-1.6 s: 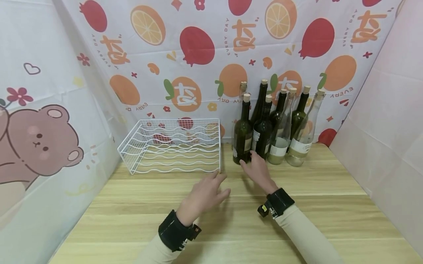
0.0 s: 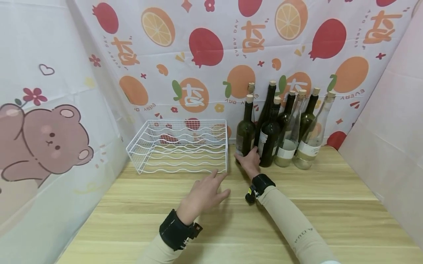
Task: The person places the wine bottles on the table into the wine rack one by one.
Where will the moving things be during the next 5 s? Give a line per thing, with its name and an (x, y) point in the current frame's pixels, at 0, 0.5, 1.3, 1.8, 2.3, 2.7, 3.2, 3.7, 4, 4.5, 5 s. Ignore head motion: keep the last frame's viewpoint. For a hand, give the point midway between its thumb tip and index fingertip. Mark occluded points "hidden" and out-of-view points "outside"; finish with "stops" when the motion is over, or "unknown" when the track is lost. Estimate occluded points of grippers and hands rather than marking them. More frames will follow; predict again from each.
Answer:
olive green wine bottle with cork: (246, 136) (243, 138) (242, 163) (240, 177) (241, 181) (239, 184) (238, 186) stops
left hand: (218, 182) (217, 181) (220, 186) (224, 195) (213, 192) (205, 188) (203, 193) (205, 198) stops
right hand: (234, 150) (236, 153) (248, 172) (250, 181) (252, 183) (250, 185) (248, 185) (248, 186) (249, 187) stops

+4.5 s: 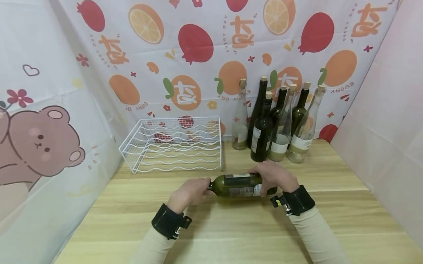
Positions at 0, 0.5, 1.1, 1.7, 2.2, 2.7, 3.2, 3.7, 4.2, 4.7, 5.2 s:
olive green wine bottle with cork: (231, 186) (232, 185) (227, 185) (220, 184) (205, 182) (196, 180) (188, 179) (186, 175) (185, 168) (184, 164) (181, 161)
left hand: (199, 194) (199, 194) (194, 193) (183, 192) (170, 192) (163, 192) (153, 191) (151, 189) (152, 184) (152, 182) (153, 179)

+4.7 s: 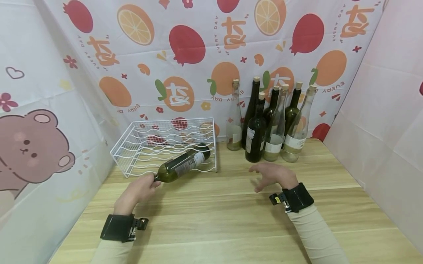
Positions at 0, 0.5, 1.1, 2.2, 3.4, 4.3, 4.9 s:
olive green wine bottle with cork: (178, 166) (175, 163) (173, 161) (155, 158) (143, 156) stops
left hand: (146, 186) (146, 183) (144, 181) (131, 182) (122, 180) (121, 183) (117, 185)

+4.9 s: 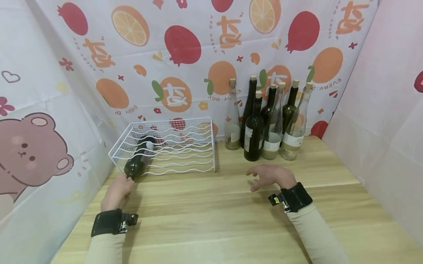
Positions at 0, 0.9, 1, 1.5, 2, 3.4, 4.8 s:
left hand: (116, 187) (118, 188) (118, 187) (117, 188) (116, 186) (114, 182) (122, 176)

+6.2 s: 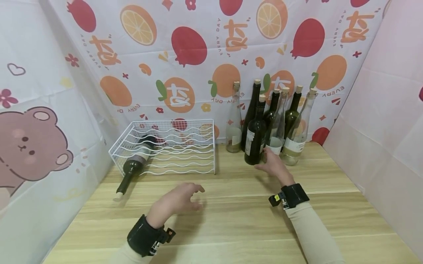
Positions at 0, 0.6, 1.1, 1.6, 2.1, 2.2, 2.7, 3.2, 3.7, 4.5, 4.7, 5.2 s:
dark green wine bottle with white label: (256, 133) (250, 134) (249, 134) (249, 136) (250, 137) (251, 138) (250, 138) (250, 136) (251, 136) (245, 142) (240, 150) (234, 167)
right hand: (249, 157) (242, 154) (238, 150) (238, 149) (238, 152) (238, 152) (240, 150) (239, 149) (240, 149) (240, 156) (241, 159) (240, 167)

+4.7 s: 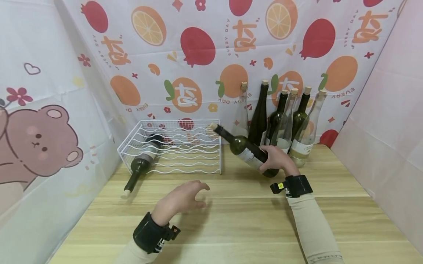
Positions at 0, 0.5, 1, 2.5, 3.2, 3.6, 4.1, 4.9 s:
dark green wine bottle with white label: (247, 151) (240, 168) (233, 177) (221, 189) (216, 187) (209, 182) (191, 179) (182, 174)
left hand: (196, 200) (200, 197) (199, 180) (190, 201) (181, 197) (171, 194) (156, 191) (150, 186)
right hand: (247, 160) (247, 168) (241, 176) (233, 185) (230, 183) (234, 176) (238, 172) (237, 173)

